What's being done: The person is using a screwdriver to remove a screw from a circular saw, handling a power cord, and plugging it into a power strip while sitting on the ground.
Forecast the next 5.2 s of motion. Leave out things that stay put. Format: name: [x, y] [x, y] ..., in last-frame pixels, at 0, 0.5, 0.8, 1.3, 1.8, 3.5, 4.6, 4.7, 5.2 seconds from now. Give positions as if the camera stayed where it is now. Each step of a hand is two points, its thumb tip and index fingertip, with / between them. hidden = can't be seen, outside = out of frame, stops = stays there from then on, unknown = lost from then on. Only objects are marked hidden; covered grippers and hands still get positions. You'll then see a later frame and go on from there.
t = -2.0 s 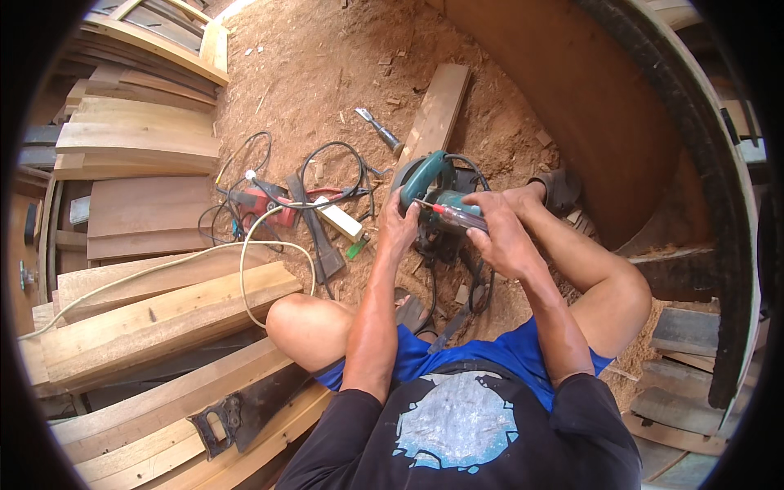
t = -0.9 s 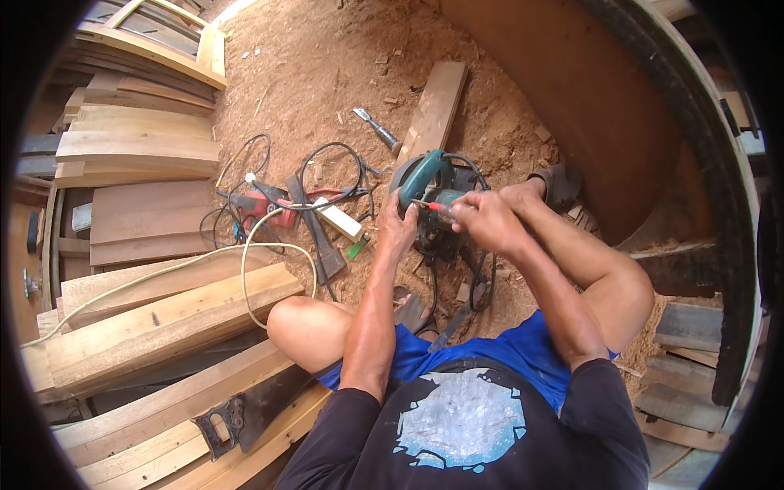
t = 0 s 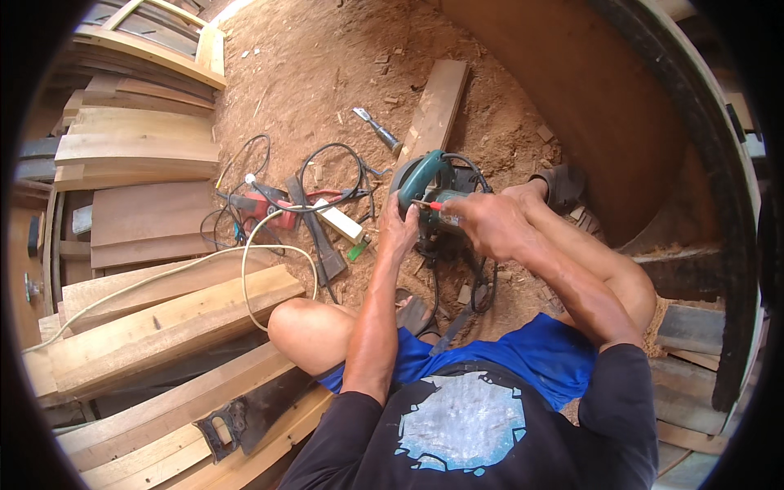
right hand: [456, 219]/[455, 206] [461, 223]/[450, 207] [455, 214]/[457, 213] [456, 211]/[458, 211] [460, 214]/[455, 199] [455, 213]/[453, 203] [478, 227]/[456, 203] stops

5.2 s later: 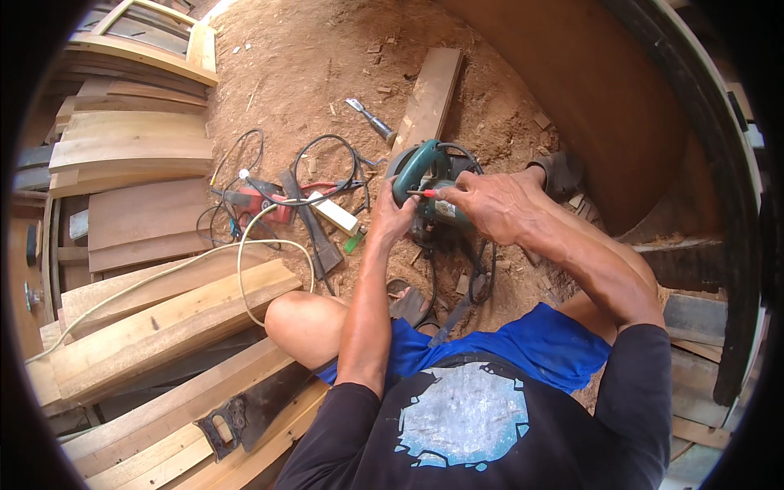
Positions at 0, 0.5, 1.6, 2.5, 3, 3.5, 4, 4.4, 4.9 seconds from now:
teal circular saw: [432, 194] [437, 194] [441, 200] [445, 204] stops
red-handled screwdriver: [439, 194] [447, 196] [468, 163] [475, 165] stops
left hand: [412, 195]/[399, 179] [417, 199]/[401, 181] [427, 178]/[414, 157] [433, 182]/[419, 161] [435, 184]/[421, 164] [435, 183]/[421, 165] [435, 183]/[420, 165] [435, 183]/[421, 165] [435, 184]/[422, 159]
right hand: [472, 214]/[444, 184] [458, 201]/[452, 191] [491, 181]/[474, 162] [499, 183]/[481, 167] [497, 178]/[489, 162] [495, 184]/[486, 169] stops

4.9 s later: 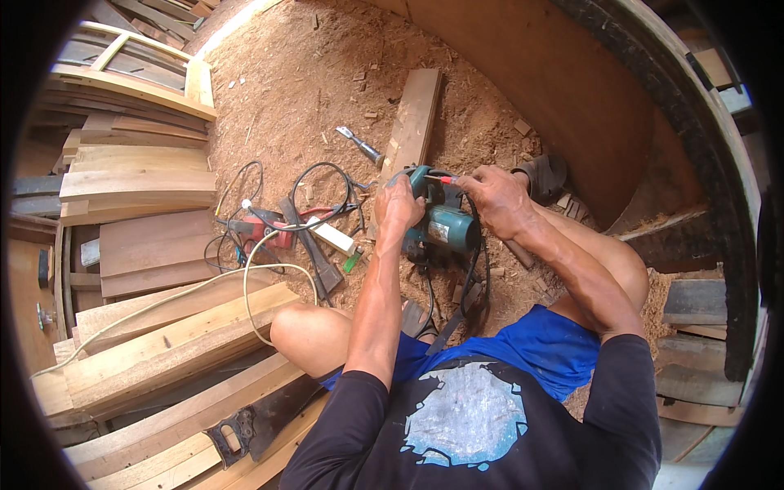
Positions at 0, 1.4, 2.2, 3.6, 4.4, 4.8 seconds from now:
red-handled screwdriver: [454, 181] [466, 192] [468, 201] [471, 203] [466, 236] [447, 245]
left hand: [420, 200]/[407, 178] [429, 212]/[417, 192] [424, 216]/[414, 197] [426, 218]/[415, 200] [430, 189]/[429, 200] [426, 189]/[430, 197]
right hand: [474, 193]/[462, 181] [483, 218]/[473, 200] [477, 212]/[476, 202] [480, 214]/[472, 199] [487, 251]/[475, 230] [466, 260]/[451, 242]

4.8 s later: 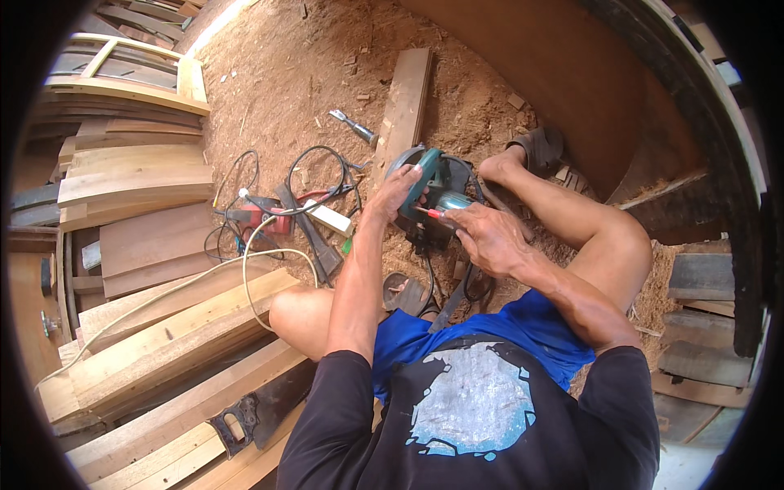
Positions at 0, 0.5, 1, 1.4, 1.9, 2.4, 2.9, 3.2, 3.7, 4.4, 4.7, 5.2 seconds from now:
teal circular saw: [430, 195] [430, 196] [429, 197] [449, 192] [452, 222] [436, 216] [460, 160] [468, 159] [474, 163] [481, 128] [479, 142] [478, 145]
red-handled screwdriver: [442, 217] [440, 217] [443, 219] [478, 219] [493, 267] [505, 312] hidden hidden hidden hidden hidden hidden
black power cord with white plug: [336, 192] [336, 192] [336, 192] [336, 192] [336, 192] [336, 192] [336, 192] [336, 192] [336, 192] [482, 260] [490, 265] [491, 276]
left hand: [420, 165]/[425, 174] [410, 162]/[423, 174] [394, 154]/[423, 172] [450, 199]/[436, 180] [449, 226]/[446, 194] [383, 200]/[347, 190] [427, 175]/[426, 167] [445, 170]/[438, 172] [454, 174]/[447, 181] [496, 271]/[491, 256] [495, 271]/[497, 268] [497, 273]/[497, 275]
right hand: [463, 233]/[447, 215] [459, 238]/[441, 216] [455, 229]/[448, 218] [492, 225]/[489, 215] [468, 216]/[449, 166] [448, 210]/[446, 193] [433, 104]/[449, 143] [449, 105]/[458, 138] [467, 123]/[476, 147] [481, 123]/[484, 122] [477, 151]/[478, 141] [490, 163]/[490, 134]

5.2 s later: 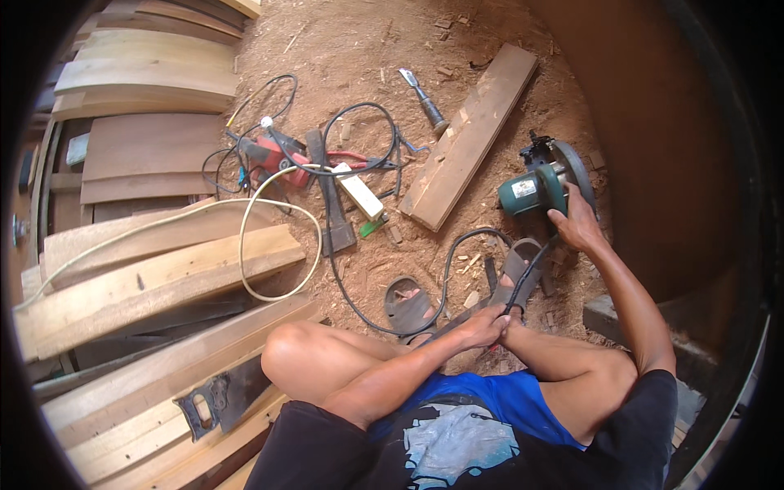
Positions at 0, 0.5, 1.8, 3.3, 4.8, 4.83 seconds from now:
black power cord with white plug: [500, 317] [500, 289] [478, 346] [393, 229] [398, 284] [399, 283]
left hand: [505, 315]/[503, 316] [517, 282]/[514, 289] [348, 234]/[358, 222] [381, 302]/[391, 297] [370, 187]/[353, 189] [370, 190]/[356, 189]
right hand: [550, 211]/[562, 180] [526, 327]/[532, 305] [537, 232]/[517, 249] [382, 237]/[376, 237] [423, 227]/[428, 205] [423, 227]/[428, 205]

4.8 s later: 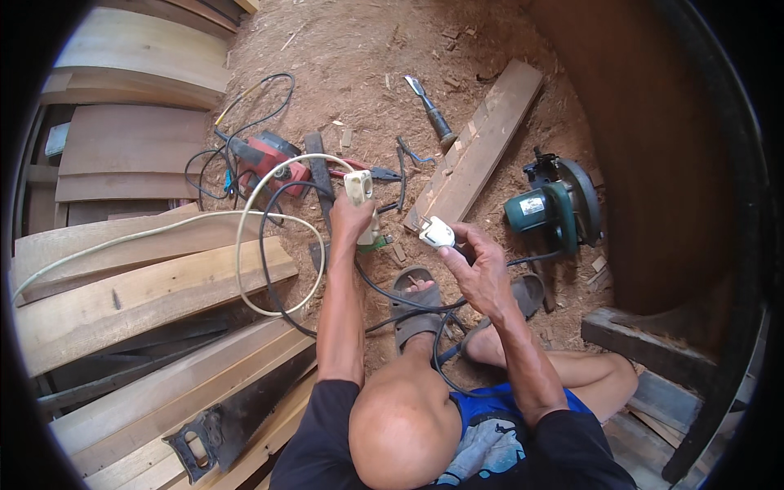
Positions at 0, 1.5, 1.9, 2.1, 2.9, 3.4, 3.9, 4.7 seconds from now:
teal circular saw: [555, 206] [555, 206] [554, 201] [552, 203] [538, 205] [554, 195] [564, 167] [571, 174]
black power cord with white plug: [410, 306] [404, 324] stops
white power strip: [361, 202] [368, 221] [361, 224] stops
left hand: [370, 202]/[354, 201] [352, 200]/[361, 196] [365, 222]/[364, 192] [330, 259]/[333, 197] [384, 430]/[394, 377] [376, 426]/[380, 373] [354, 411]/[344, 354] [351, 416]/[342, 362]
right hand: [441, 247]/[445, 224] [466, 207]/[485, 193] [545, 223]/[561, 215] [536, 205]/[538, 206] [500, 213]/[519, 203] [553, 187]/[551, 187] [536, 193]/[549, 184] [534, 189]/[549, 188]

